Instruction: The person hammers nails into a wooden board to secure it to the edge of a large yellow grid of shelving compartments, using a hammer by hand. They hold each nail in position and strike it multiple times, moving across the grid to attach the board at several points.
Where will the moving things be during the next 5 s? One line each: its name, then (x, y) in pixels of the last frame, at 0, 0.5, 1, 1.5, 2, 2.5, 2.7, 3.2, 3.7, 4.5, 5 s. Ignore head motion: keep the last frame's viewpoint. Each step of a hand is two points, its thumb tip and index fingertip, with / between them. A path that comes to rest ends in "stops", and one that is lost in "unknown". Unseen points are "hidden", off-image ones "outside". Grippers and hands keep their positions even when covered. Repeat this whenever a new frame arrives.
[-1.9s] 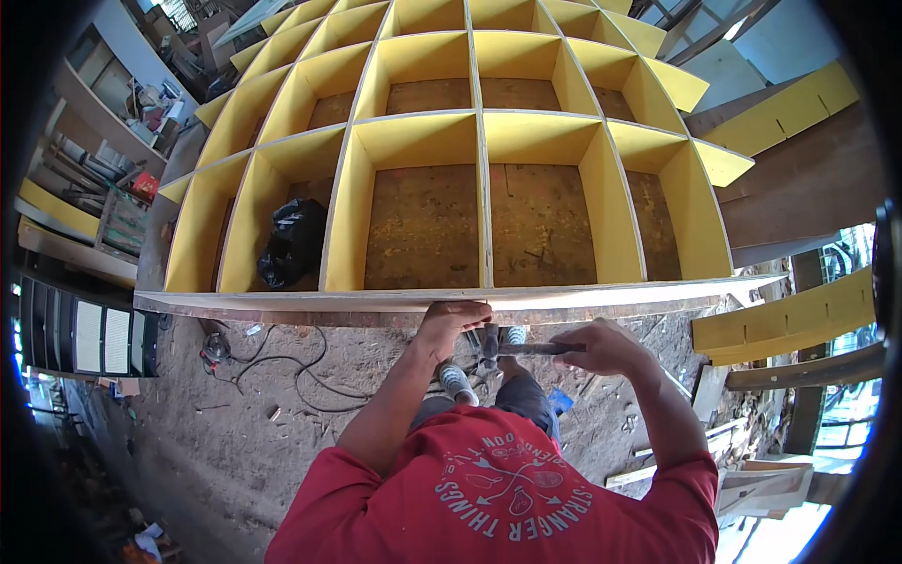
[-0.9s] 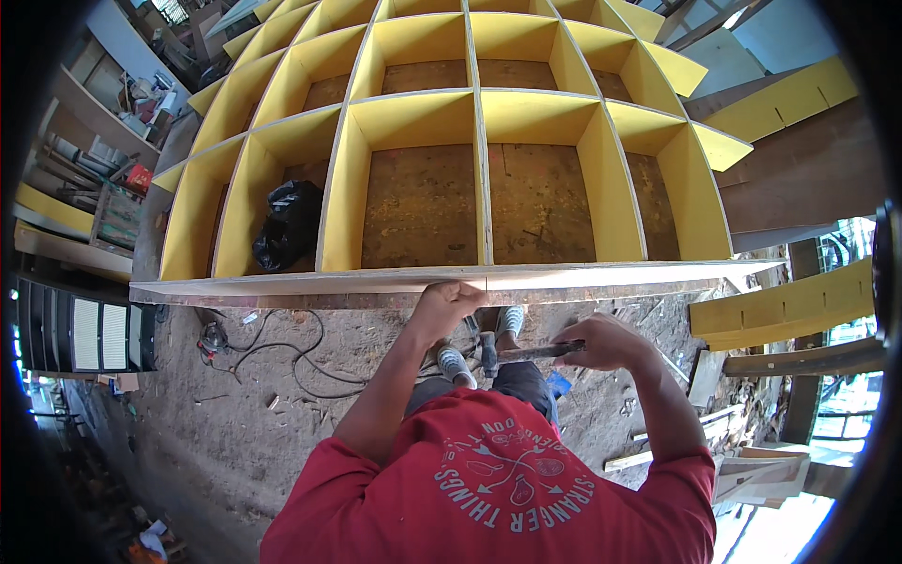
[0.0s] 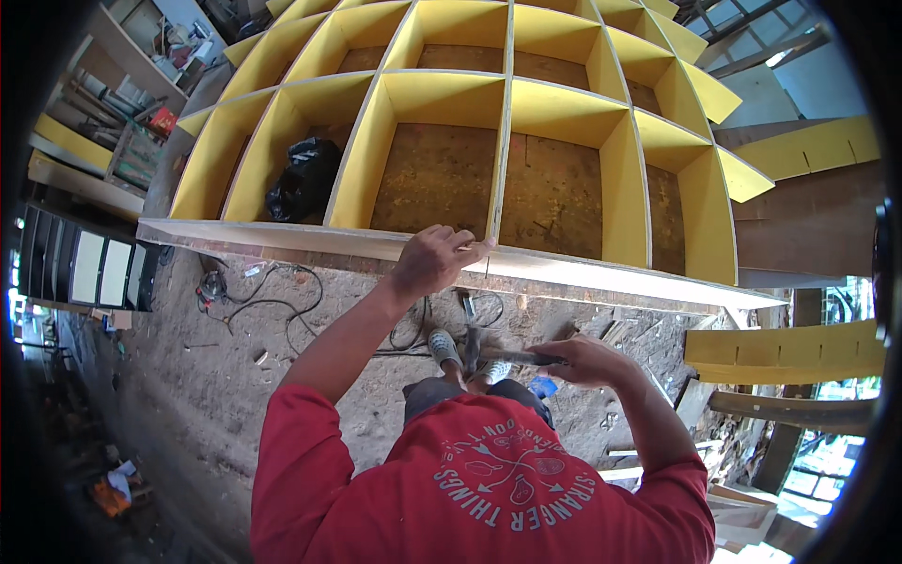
metal hammer: (507, 355) (513, 307) (518, 377) (513, 355) (518, 301) (518, 387) (508, 342) (514, 290) (515, 385) (508, 291) (515, 290)
left hand: (458, 256)/(493, 241) (460, 256)/(491, 242) (463, 254)/(491, 240) (466, 253)/(492, 239) (466, 249)/(490, 235) (467, 252)/(491, 237) (467, 253)/(491, 239) (444, 257)/(431, 237) stops
right hand: (544, 370)/(533, 349) (547, 325)/(535, 308) (548, 367)/(528, 356) (548, 361)/(532, 346) (553, 321)/(544, 306) (552, 378)/(539, 371) (544, 351)/(532, 339) (549, 306)/(539, 287) (549, 366)/(528, 358) (546, 322)/(532, 302) (552, 321)/(536, 306)

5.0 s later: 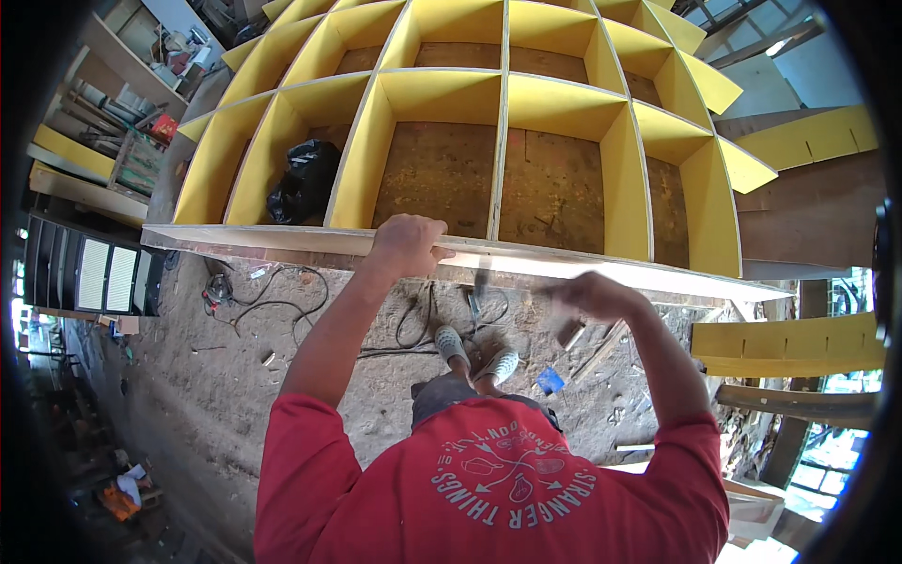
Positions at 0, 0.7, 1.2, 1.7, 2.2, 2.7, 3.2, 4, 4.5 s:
metal hammer: (516, 286) (518, 303) (629, 259) (649, 181) (640, 189) (664, 188) (668, 249) (509, 304) (525, 320)
thin metal nail: hidden hidden hidden hidden hidden (427, 215) (438, 223) (471, 265) (485, 283)
left hand: (450, 254)/(434, 241) (448, 256)/(437, 242) (541, 215)/(540, 208) (527, 229)/(524, 231) (525, 161)/(522, 151) (434, 214)/(429, 210) (439, 225)/(436, 221) (466, 292)/(465, 292) (487, 284)/(482, 284)
right hand: (553, 317)/(538, 302) (558, 312)/(544, 294) (619, 300)/(612, 285) (649, 197)/(636, 190) (633, 220)/(630, 201) (642, 213)/(652, 201) (633, 281)/(648, 276) (545, 321)/(542, 316) (562, 339)/(561, 329)

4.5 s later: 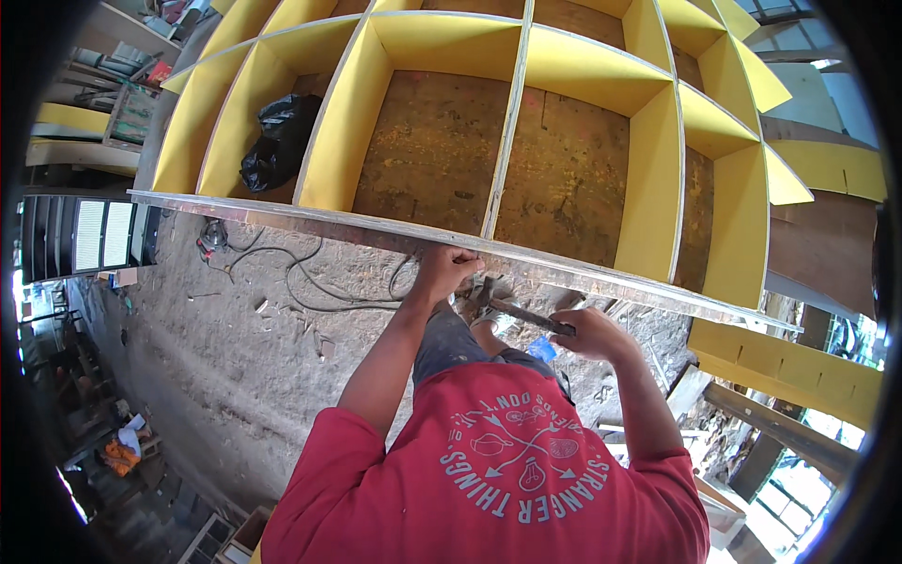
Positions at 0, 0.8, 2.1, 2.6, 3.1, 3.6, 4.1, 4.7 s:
metal hammer: (519, 313) (500, 313) (505, 326) (496, 355) (493, 357) (502, 317) (496, 320) (502, 315)
left hand: (482, 265)/(477, 263) (483, 261)/(478, 258) (460, 268)/(448, 262) (420, 238)/(398, 214) stops
right hand: (556, 341)/(557, 327) (531, 335)/(517, 312) (545, 350)/(543, 333) (537, 364)/(526, 348) (533, 365)/(523, 351) (545, 332)/(534, 316) stops

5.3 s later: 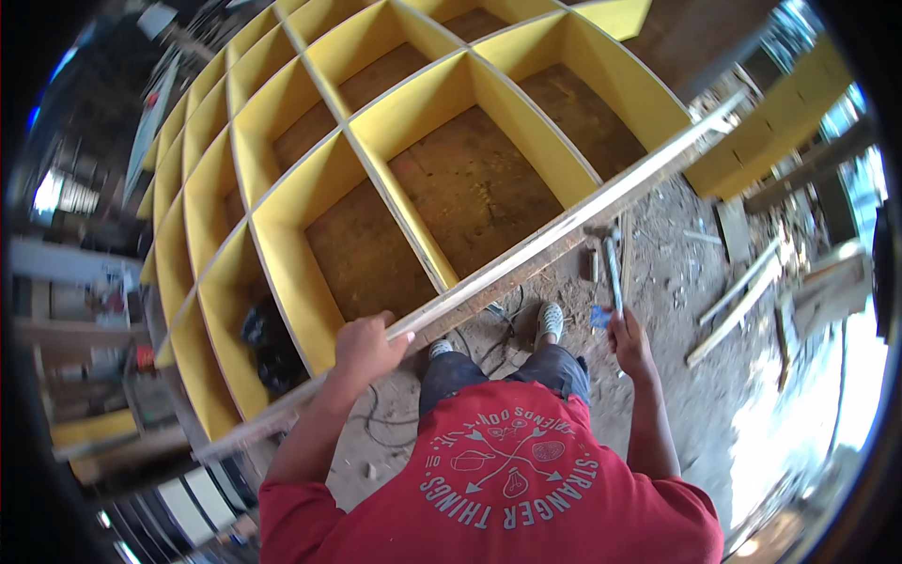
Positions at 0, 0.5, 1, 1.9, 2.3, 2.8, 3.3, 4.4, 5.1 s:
metal hammer: (613, 274) (489, 365) (485, 380) (466, 339) (486, 367) (471, 341) (496, 391) (458, 330) (460, 329)
left hand: (411, 335)/(390, 323) (410, 330)/(413, 309) (415, 312)/(417, 295) (416, 307)/(419, 287) (415, 308)/(419, 290) (426, 316)/(429, 299) (418, 310)/(420, 292) stops
right hand: (615, 312)/(604, 316) (470, 380)/(454, 383) (457, 377)/(442, 369) (444, 338)/(435, 337) (461, 363)/(445, 356) (462, 357)/(450, 352) (467, 367)/(447, 359) (451, 349)/(439, 347) (436, 341)/(426, 350)

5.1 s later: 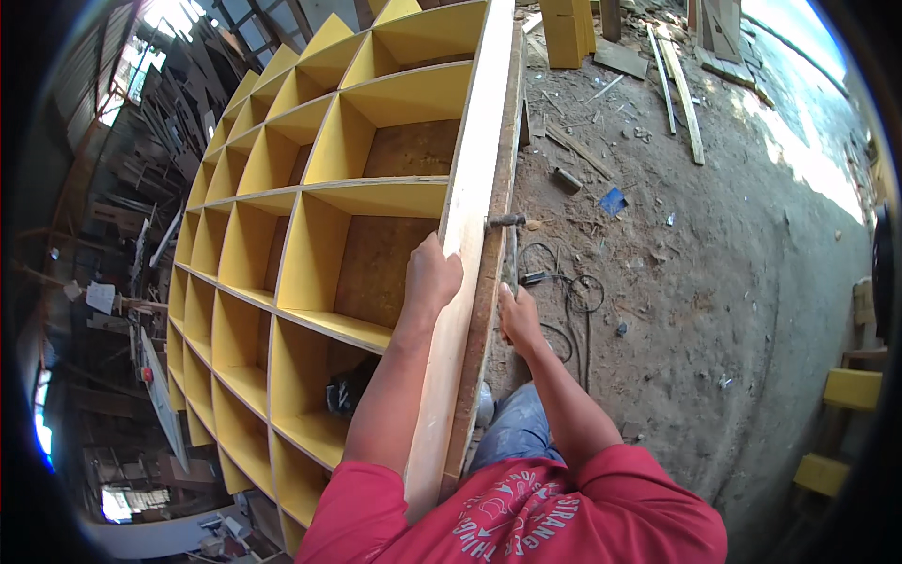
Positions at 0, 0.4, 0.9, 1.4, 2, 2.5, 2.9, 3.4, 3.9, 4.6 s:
metal hammer: (510, 257) (532, 259) (577, 252) (573, 262) (543, 258) (516, 256) (530, 240) (536, 242) (613, 257) (515, 265)
left hand: (457, 252)/(446, 243) (469, 265)/(463, 255) (479, 275)/(465, 239) (479, 283)/(466, 244) (472, 264)/(467, 246) (463, 248)/(456, 236) (463, 247)/(449, 230) (448, 245)/(435, 230) (459, 244)/(448, 228) (461, 246)/(447, 235)
right hand: (503, 285)/(504, 302) (543, 285)/(547, 304) (569, 257)/(581, 276) (568, 268)/(578, 286) (551, 280)/(556, 301) (507, 283)/(496, 295) (522, 262)/(510, 275) (526, 270)/(512, 282) (577, 258)/(560, 266) (514, 293)/(516, 308)

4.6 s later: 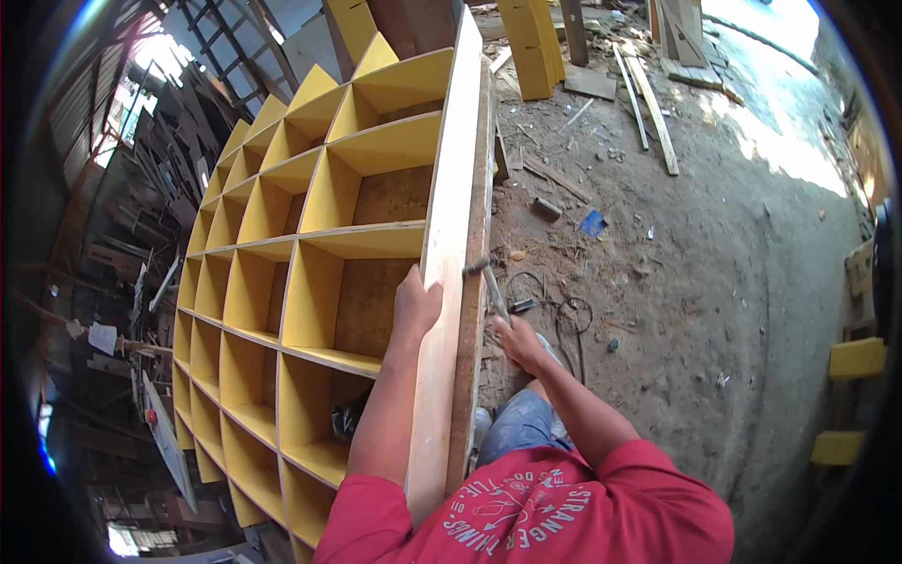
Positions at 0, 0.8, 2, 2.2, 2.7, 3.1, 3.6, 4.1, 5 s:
metal hammer: (493, 293) (542, 240) (521, 280) (518, 276) (489, 273) (508, 269) (531, 270) (570, 272) (486, 285)
left hand: (441, 281)/(428, 272) (438, 212)/(439, 213) (461, 240)/(456, 234) (458, 242)/(454, 235) (458, 244)/(455, 234) (453, 243)/(450, 234) (424, 210)/(429, 184) (432, 275)/(445, 255) (432, 275)/(447, 267)
right hand: (495, 319)/(499, 333) (550, 273)/(565, 281) (516, 323)/(527, 327) (500, 315)/(507, 324) (481, 305)/(482, 322) (488, 303)/(484, 317) (511, 300)/(503, 314) (538, 291)/(522, 303) (469, 317)/(471, 323)

